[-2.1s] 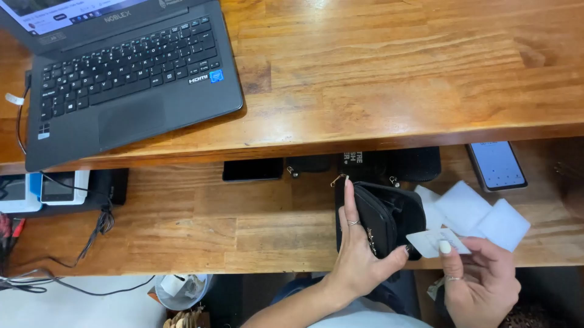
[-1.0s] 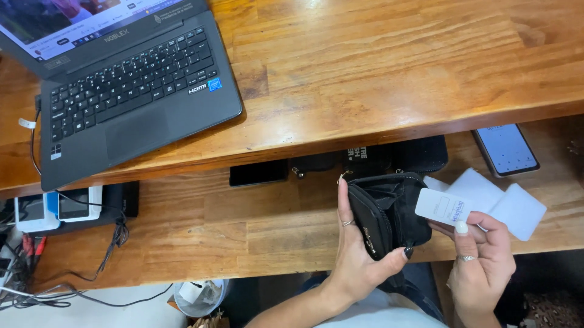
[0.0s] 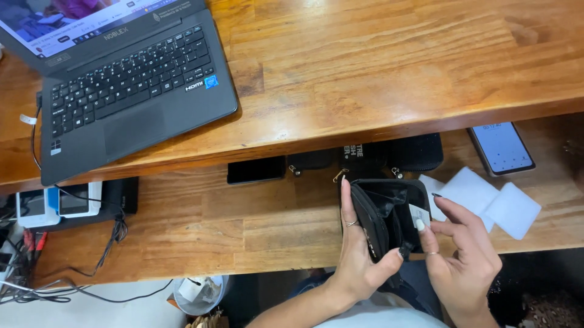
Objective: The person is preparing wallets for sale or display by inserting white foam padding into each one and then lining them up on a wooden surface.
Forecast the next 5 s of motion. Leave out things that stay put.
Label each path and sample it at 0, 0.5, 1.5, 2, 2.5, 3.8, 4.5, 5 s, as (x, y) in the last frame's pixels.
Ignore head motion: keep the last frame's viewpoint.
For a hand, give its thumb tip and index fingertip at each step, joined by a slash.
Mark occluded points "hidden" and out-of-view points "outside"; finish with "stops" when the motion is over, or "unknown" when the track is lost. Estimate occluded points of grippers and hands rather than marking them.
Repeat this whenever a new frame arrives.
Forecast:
black leather wallet with metal logo: (388, 219) (385, 218) (391, 219) (394, 221) (394, 220) (356, 193) (384, 214) (400, 249)
left hand: (398, 247)/(340, 183) (392, 241)/(336, 179) (401, 242)/(341, 177) (405, 240)/(346, 179) (409, 243)/(345, 179) (354, 202)/(354, 191) (376, 225)/(387, 209) (386, 270)/(398, 239)
right hand: (425, 225)/(428, 225) (406, 226)/(427, 199) (422, 233)/(438, 205) (427, 222)/(434, 203) (435, 227)/(434, 203) (382, 238)/(388, 228) (447, 222)/(446, 214) (440, 207)/(438, 200)

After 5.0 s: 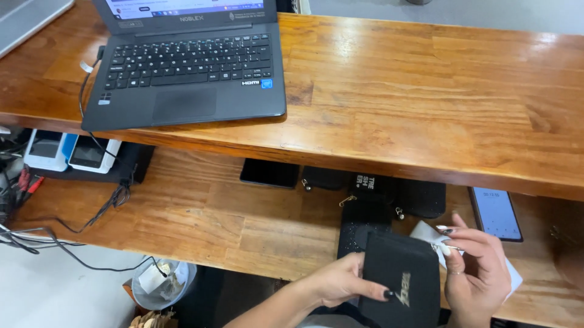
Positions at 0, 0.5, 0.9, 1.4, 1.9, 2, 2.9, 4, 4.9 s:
black leather wallet with metal logo: (401, 278) (404, 255) (415, 124) (349, 87) stops
black speckled wallet: (360, 228) (360, 228) (369, 245) (371, 233) (371, 246) (374, 249) (366, 244) (381, 238) (371, 232)
white foam pad: hidden hidden hidden hidden hidden hidden (453, 236) (393, 241) hidden
left hand: (385, 295)/(398, 270) (390, 261)/(391, 236) (365, 239)/(355, 209) (392, 266)/(371, 197) (360, 262)/(355, 199) (358, 262)/(359, 202) (359, 264)/(347, 199) (372, 271)/(360, 199) (356, 227)/(347, 199)
right hand: (450, 246)/(448, 240) (451, 213)/(417, 199) (432, 122)/(475, 85) (396, 97)/(407, 59) (393, 270)/(408, 235) (396, 269)/(405, 233) (446, 242)/(471, 219) (392, 253)/(398, 227) (387, 265)/(379, 228)

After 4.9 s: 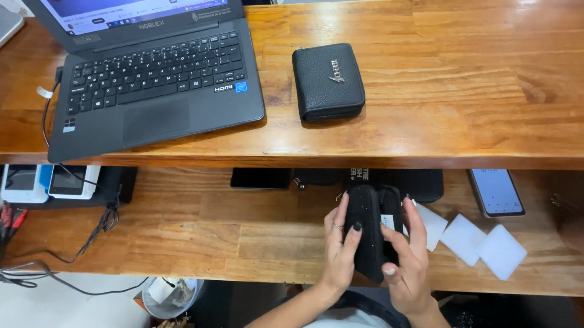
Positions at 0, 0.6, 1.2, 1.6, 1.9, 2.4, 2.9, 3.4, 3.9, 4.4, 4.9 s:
black speckled wallet: (372, 230) (361, 220) (372, 228) (409, 276) (410, 284) (408, 246) (458, 77) (425, 84) stops
black speckled wallet with ball zipper pull: (318, 177) (318, 177) (318, 177) (318, 177) (318, 177) (318, 177) (333, 171) (332, 172) (337, 230) (361, 240) (368, 233)
left hand: (356, 227)/(344, 198) (358, 218)/(357, 208) (360, 221)/(367, 216) (399, 284)/(406, 259) (397, 300)/(398, 283) (409, 258)/(399, 238) (346, 167)/(327, 148) (347, 169)/(315, 156) (336, 250)/(310, 199) (347, 251)/(318, 203) (366, 246)/(336, 197)
right hand: (392, 268)/(379, 226) (404, 255)/(430, 208) (406, 263)/(411, 264) (462, 256)/(453, 243) (447, 249)/(437, 245) (413, 268)/(429, 218) (475, 72)/(493, 42) (478, 79)/(493, 24) (369, 235)/(379, 204) (382, 251)/(376, 230) (443, 256)/(457, 232)

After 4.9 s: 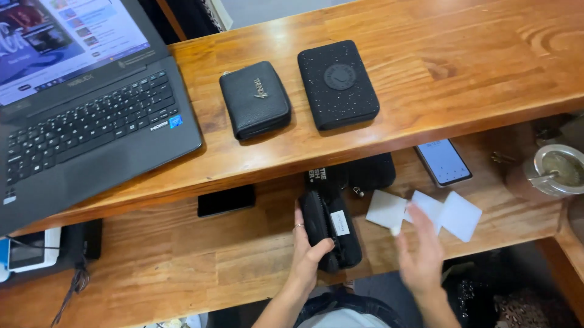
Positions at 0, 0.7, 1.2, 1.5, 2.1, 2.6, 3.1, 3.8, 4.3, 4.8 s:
black speckled wallet with ball zipper pull: (330, 230) (338, 231) (346, 241) (345, 239) (349, 235) (347, 232) (345, 248) (308, 227) (329, 236) (361, 268)
white foam pad: (460, 216) (488, 212) (362, 250) (360, 251) (349, 244) hidden hidden hidden hidden hidden
left hand: (330, 242)/(298, 202) (334, 244)/(310, 198) (346, 264)/(318, 206) (344, 262)/(320, 204) (344, 258)/(322, 203) (347, 246)/(317, 204) (344, 255)/(344, 229) (299, 223)/(309, 219) (322, 232)/(327, 224) (357, 284)/(365, 254)
right hand: (401, 234)/(409, 209) (511, 224)/(506, 222) (354, 223)/(355, 216) (364, 245)/(354, 217) (356, 252)/(349, 223) (357, 246)/(349, 221) (361, 256)/(368, 214) (343, 267)/(343, 250) (364, 260)/(372, 254) (402, 238)/(396, 232)

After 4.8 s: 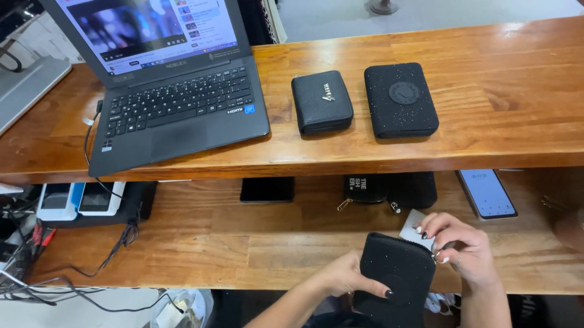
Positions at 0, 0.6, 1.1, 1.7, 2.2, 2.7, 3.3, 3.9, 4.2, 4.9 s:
black speckled wallet with ball zipper pull: (394, 278) (392, 273) (396, 259) (516, 82) (462, 89) (469, 94) stops
black wallet with white lettering: (366, 188) (366, 188) (366, 188) (366, 188) (380, 185) (348, 209) (359, 224) (386, 237) (393, 238) (372, 237)
white foam pad: (415, 228) (415, 228) (415, 228) (415, 228) (415, 228) (415, 228) (437, 236) (393, 241) (393, 241) hidden
left hand: (387, 293)/(396, 269) (382, 289)/(393, 266) (390, 270)/(391, 243) (365, 223)/(349, 200) (393, 187)/(372, 159) (344, 205)/(338, 185) (354, 234)/(344, 196) (378, 274)/(362, 217) (377, 275)/(363, 217) (364, 239)/(345, 210)
right hand: (441, 257)/(435, 251) (450, 255)/(449, 250) (444, 202)/(409, 197) (541, 102)/(539, 108) (482, 84)/(475, 77) (527, 190)/(530, 185) (454, 235)/(451, 225) (388, 242)/(400, 231) (395, 269)/(388, 249) (367, 265)/(391, 229)

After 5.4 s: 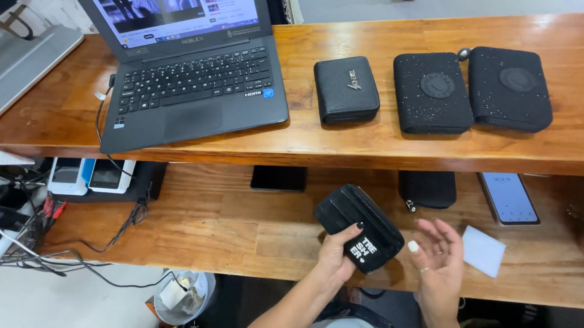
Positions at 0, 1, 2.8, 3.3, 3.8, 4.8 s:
black wallet with white lettering: (360, 228) (386, 253) hidden (574, 92) stops
plain black zip wallet: (428, 190) (428, 190) (428, 190) (424, 189) (376, 230) (371, 239)
white foam pad: (483, 251) (483, 251) (483, 251) (483, 251) (483, 251) (463, 253)
left hand: (362, 227)/(359, 218) (382, 256)/(392, 246) (380, 256)/(377, 235) (384, 255)/(379, 236) (375, 232)/(343, 199) (369, 248)/(347, 189)
right hand: (413, 245)/(436, 222) (441, 260)/(441, 261) unknown

